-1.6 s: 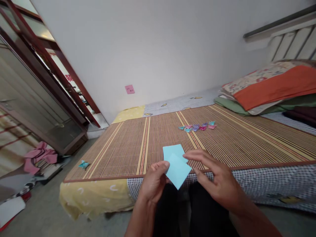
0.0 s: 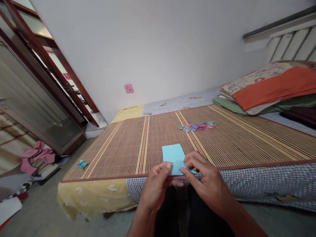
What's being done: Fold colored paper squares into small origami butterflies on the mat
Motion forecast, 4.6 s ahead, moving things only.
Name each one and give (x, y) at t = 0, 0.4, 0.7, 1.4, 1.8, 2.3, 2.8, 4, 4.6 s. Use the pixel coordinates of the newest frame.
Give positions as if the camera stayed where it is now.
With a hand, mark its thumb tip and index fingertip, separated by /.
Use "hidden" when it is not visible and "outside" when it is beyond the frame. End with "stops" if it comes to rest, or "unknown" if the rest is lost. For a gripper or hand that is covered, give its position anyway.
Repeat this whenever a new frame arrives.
folded light blue paper: (178, 169) (178, 169) (179, 168) (179, 170) (176, 172) (173, 173) (170, 174) (177, 171) (178, 171)
left hand: (174, 163)/(180, 169) (177, 164)/(175, 157) (178, 164)/(172, 164) (182, 168)/(180, 172) (172, 164)/(172, 162) (173, 164)/(169, 162) (175, 170)/(173, 167) (176, 166)/(174, 168) (176, 165)/(172, 167)
right hand: (183, 167)/(187, 175) (183, 167)/(187, 176) (184, 166)/(189, 176) (184, 165)/(187, 171) (190, 173)/(180, 170) (187, 169)/(177, 170) (180, 174)/(176, 180) (181, 170)/(191, 180) (181, 168)/(190, 181)

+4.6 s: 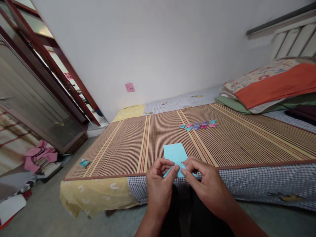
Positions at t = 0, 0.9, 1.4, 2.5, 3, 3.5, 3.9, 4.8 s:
left hand: (178, 164)/(174, 166) (179, 166)/(175, 167) (178, 165)/(173, 171) (182, 169)/(177, 175) (180, 167)/(175, 176) (182, 167)/(176, 175) (182, 167)/(177, 173) (179, 167)/(173, 164)
right hand: (184, 167)/(192, 180) (181, 166)/(190, 178) (183, 171)/(191, 180) (182, 169)/(191, 183) (185, 172)/(186, 173) (182, 168)/(190, 180) stops

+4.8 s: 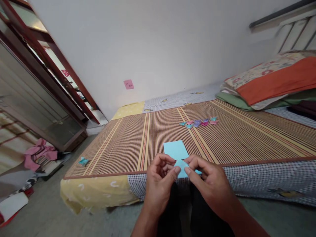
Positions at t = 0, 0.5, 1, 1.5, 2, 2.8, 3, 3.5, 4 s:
left hand: (180, 165)/(173, 162) (180, 165)/(176, 159) (182, 166)/(177, 171) (178, 162)/(175, 167) (176, 161)/(175, 167) (174, 159)/(172, 165) (177, 161)/(174, 168) (180, 162)/(177, 169) (185, 165)/(182, 172)
right hand: (186, 167)/(192, 178) (185, 169)/(192, 179) (187, 169)/(189, 172) (182, 169)/(189, 178) (183, 165)/(182, 170) (183, 169)/(188, 176) (182, 174)/(189, 180) (183, 175)/(185, 181) (182, 170)/(192, 182)

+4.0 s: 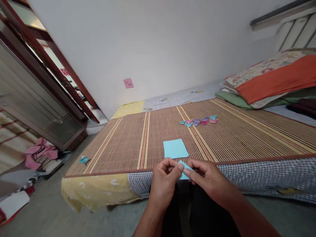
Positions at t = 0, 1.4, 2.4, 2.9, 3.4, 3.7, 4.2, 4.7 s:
folded light blue paper: (184, 171) (183, 163) (187, 164) (188, 165) (187, 165) (186, 171) (187, 172) (188, 172)
left hand: (184, 163)/(182, 169) (186, 166)/(173, 156) (180, 162)/(183, 169) (184, 169)/(181, 164) (177, 163)/(180, 173) (190, 171)/(185, 175) (188, 170)/(179, 169) (186, 169)/(181, 170)
right hand: (182, 168)/(192, 179) (187, 161)/(190, 172) (189, 160)/(191, 170) (190, 160)/(192, 171) (189, 161)/(192, 172) (185, 167)/(191, 178) (185, 167)/(187, 174) (184, 173)/(185, 163)

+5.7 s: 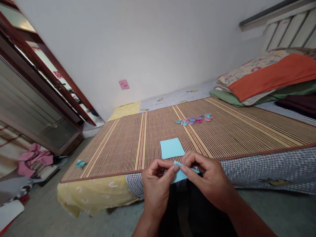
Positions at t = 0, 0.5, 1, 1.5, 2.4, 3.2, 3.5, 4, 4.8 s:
folded light blue paper: (180, 173) (178, 171) (177, 170) (178, 171) (180, 174) (174, 169) (174, 168) (175, 171) (178, 175)
left hand: (178, 165)/(173, 169) (178, 163)/(175, 162) (176, 161)/(172, 166) (176, 162)/(173, 166) (179, 165)/(178, 169) (169, 160)/(168, 163) (169, 160)/(169, 164) (174, 163)/(172, 168) (177, 166)/(175, 170)
right hand: (182, 165)/(188, 174) (182, 163)/(188, 171) (181, 165)/(180, 164) (182, 167)/(181, 167) (180, 167)/(185, 171) (182, 166)/(181, 166) (180, 165)/(180, 168) (178, 169)/(180, 171) (180, 168)/(185, 175)

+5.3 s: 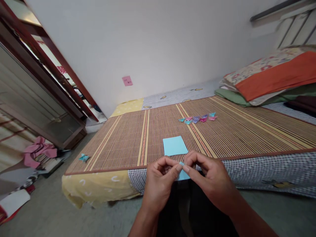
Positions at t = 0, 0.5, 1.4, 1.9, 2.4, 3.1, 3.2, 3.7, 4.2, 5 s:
folded light blue paper: (183, 173) (181, 173) (174, 166) (176, 166) (178, 169) (180, 173) (180, 175) (177, 165) (174, 163) (174, 162)
left hand: (184, 164)/(181, 168) (181, 162)/(177, 168) (168, 156)/(165, 161) (171, 157)/(168, 162) (178, 162)/(174, 165) (180, 166)/(175, 168) (183, 169)/(177, 171) (185, 176)/(174, 161) (181, 164)/(180, 167) (182, 166)/(179, 165)
right hand: (184, 165)/(191, 173) (181, 166)/(183, 168) (181, 165)/(186, 177) (181, 168)/(191, 180) (180, 167)/(193, 179) (181, 167)/(183, 172) (177, 168)/(181, 174) (178, 159)/(185, 167) (176, 161)/(182, 168) (177, 159)/(181, 167)

